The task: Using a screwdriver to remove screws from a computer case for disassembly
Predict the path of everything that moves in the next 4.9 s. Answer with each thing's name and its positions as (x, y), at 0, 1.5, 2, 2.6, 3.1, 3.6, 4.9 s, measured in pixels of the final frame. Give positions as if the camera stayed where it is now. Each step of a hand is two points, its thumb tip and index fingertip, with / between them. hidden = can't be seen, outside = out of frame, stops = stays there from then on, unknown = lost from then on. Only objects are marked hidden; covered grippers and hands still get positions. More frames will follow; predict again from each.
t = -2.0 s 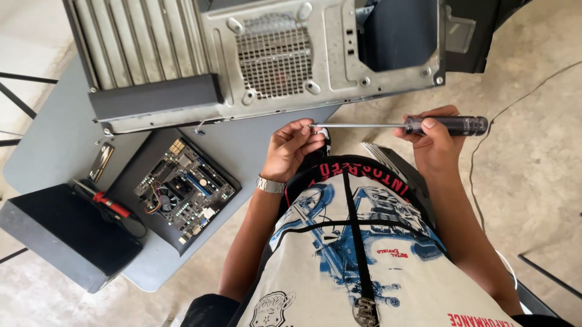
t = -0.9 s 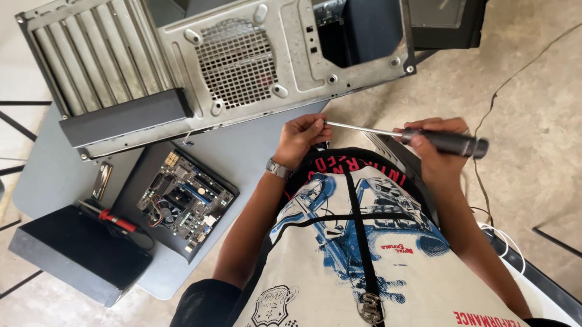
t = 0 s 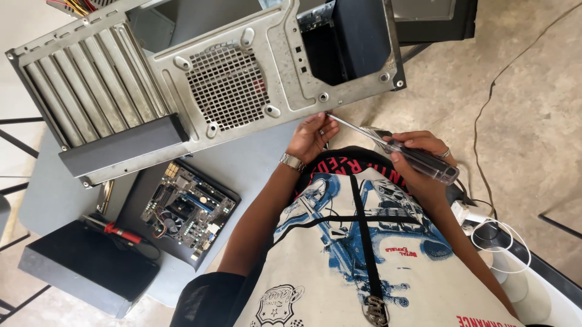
screwdriver with dark translucent handle: (405, 153) (372, 143) (356, 116) (346, 98) (346, 98) (351, 95) (341, 104)
left hand: (322, 114)/(329, 113) (333, 112)/(331, 105) (331, 126)/(330, 114) (334, 92)/(334, 93) (340, 91)/(335, 87) (338, 94)/(337, 91) (341, 97)/(335, 97)
right hand: (389, 153)/(407, 147) (352, 140)/(355, 131) (340, 118)/(355, 109) (329, 108)/(350, 99) (328, 107)/(345, 97) (332, 104)/(348, 88) (340, 115)/(352, 87)

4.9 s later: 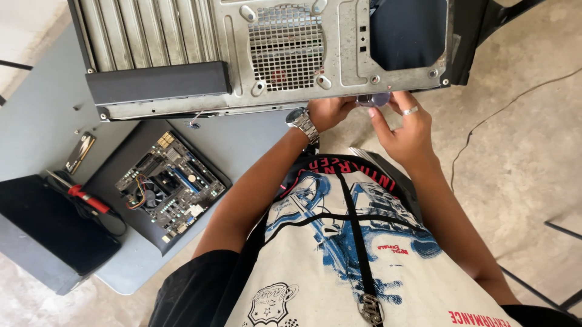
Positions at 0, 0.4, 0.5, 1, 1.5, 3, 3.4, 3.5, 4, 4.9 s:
left hand: (363, 101)/(357, 100) (366, 104)/(362, 101) (367, 102)/(363, 96) (371, 107)/(367, 82) (365, 107)/(356, 89) (366, 97)/(359, 98) (366, 103)/(358, 105) (366, 103)/(357, 106) (367, 100)/(359, 103) (365, 97)/(358, 98)
right hand: (371, 109)/(390, 84) (359, 114)/(382, 99) (367, 115)/(377, 101) (377, 115)/(391, 100) (371, 112)/(390, 101) (363, 96)/(397, 102) (368, 104)/(395, 104) (371, 120)/(400, 103) (367, 106)/(397, 120) (364, 98)/(402, 113)

